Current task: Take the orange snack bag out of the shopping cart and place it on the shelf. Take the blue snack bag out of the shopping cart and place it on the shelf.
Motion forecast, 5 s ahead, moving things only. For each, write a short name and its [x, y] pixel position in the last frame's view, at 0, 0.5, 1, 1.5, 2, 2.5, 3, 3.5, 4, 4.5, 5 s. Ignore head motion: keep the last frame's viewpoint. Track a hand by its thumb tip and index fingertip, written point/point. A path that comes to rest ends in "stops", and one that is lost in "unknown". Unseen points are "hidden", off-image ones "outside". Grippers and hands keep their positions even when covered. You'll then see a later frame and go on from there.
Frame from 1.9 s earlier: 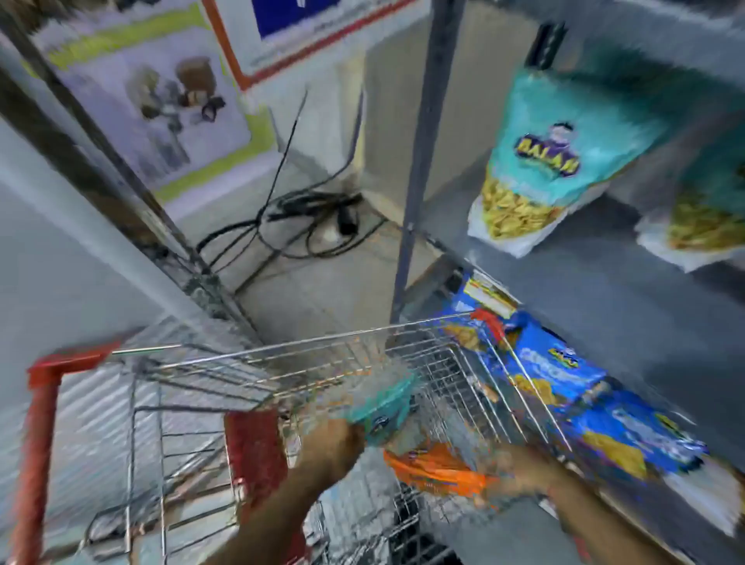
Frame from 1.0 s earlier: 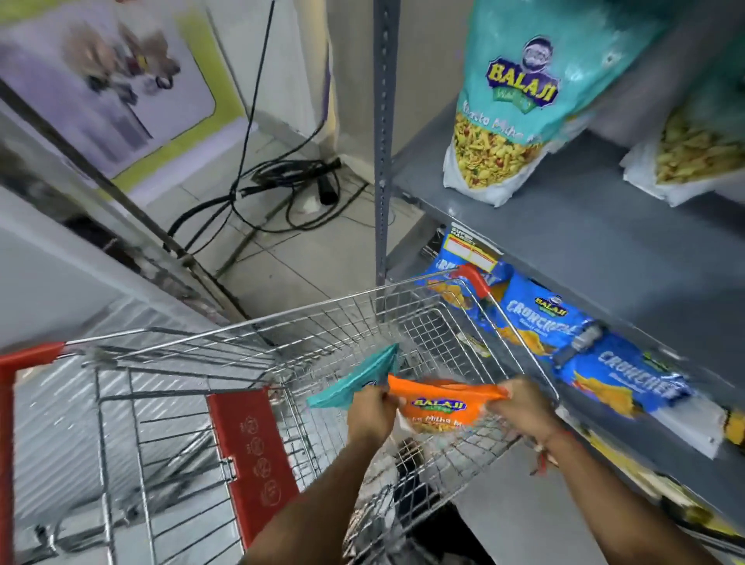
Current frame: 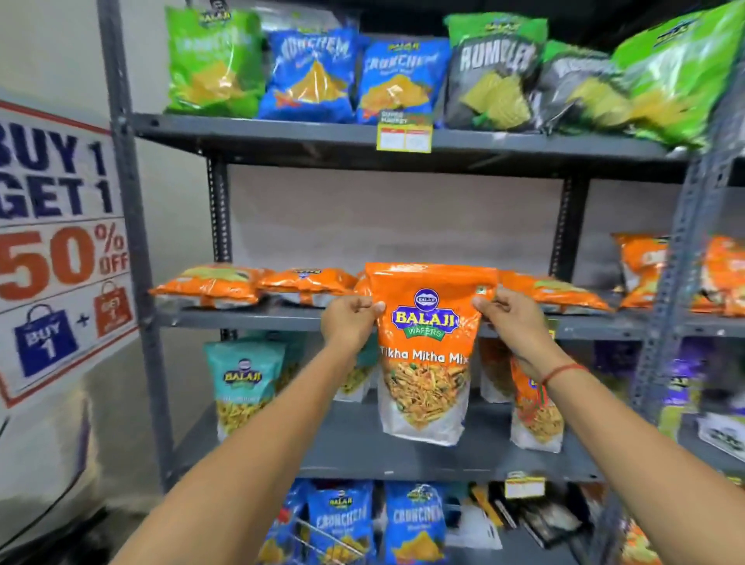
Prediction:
orange Balaji Tikha Mitha Mix pouch: [426, 352] [434, 382] [444, 390] [446, 382] [442, 378] [421, 403] stops
teal Balaji Khatta Mitha Mix pouch: outside outside outside outside outside outside outside outside [292, 470] [377, 347] [366, 394]
left hand: [382, 303]/[379, 313] [396, 336]/[396, 341] [415, 372]/[417, 376] [420, 371]/[419, 379] [369, 377]/[359, 372] [157, 561]/[149, 562] outside outside [242, 456]/[244, 458] [330, 313]/[330, 314] [327, 367]/[329, 370]
right hand: [473, 296]/[480, 316] [478, 338]/[477, 346] [470, 366]/[469, 373] [468, 365]/[466, 368] [426, 353]/[441, 353] [262, 498]/[260, 488] outside outside [329, 447]/[340, 462] [420, 322]/[413, 328] [400, 374]/[399, 384]

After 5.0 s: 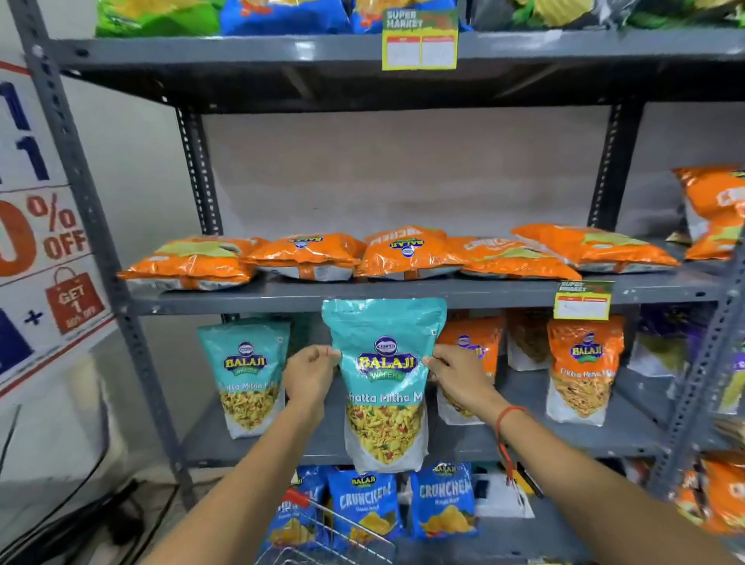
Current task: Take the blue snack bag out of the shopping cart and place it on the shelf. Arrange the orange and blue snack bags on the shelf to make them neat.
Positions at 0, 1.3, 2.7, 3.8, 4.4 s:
orange Balaji Tikha Mitha Mix pouch: [469, 363] [469, 363] [460, 380] [456, 376] [456, 376]
teal Balaji Khatta Mitha Mix pouch: [385, 383] [373, 372] stops
left hand: [338, 355]/[339, 359] [362, 420]/[346, 405] [452, 409]/[441, 402] [571, 413]/[545, 399] [556, 420]/[534, 409]
right hand: [426, 359]/[425, 371] [372, 419]/[381, 398] [480, 415]/[480, 396] [591, 416]/[600, 397] [585, 420]/[619, 405]

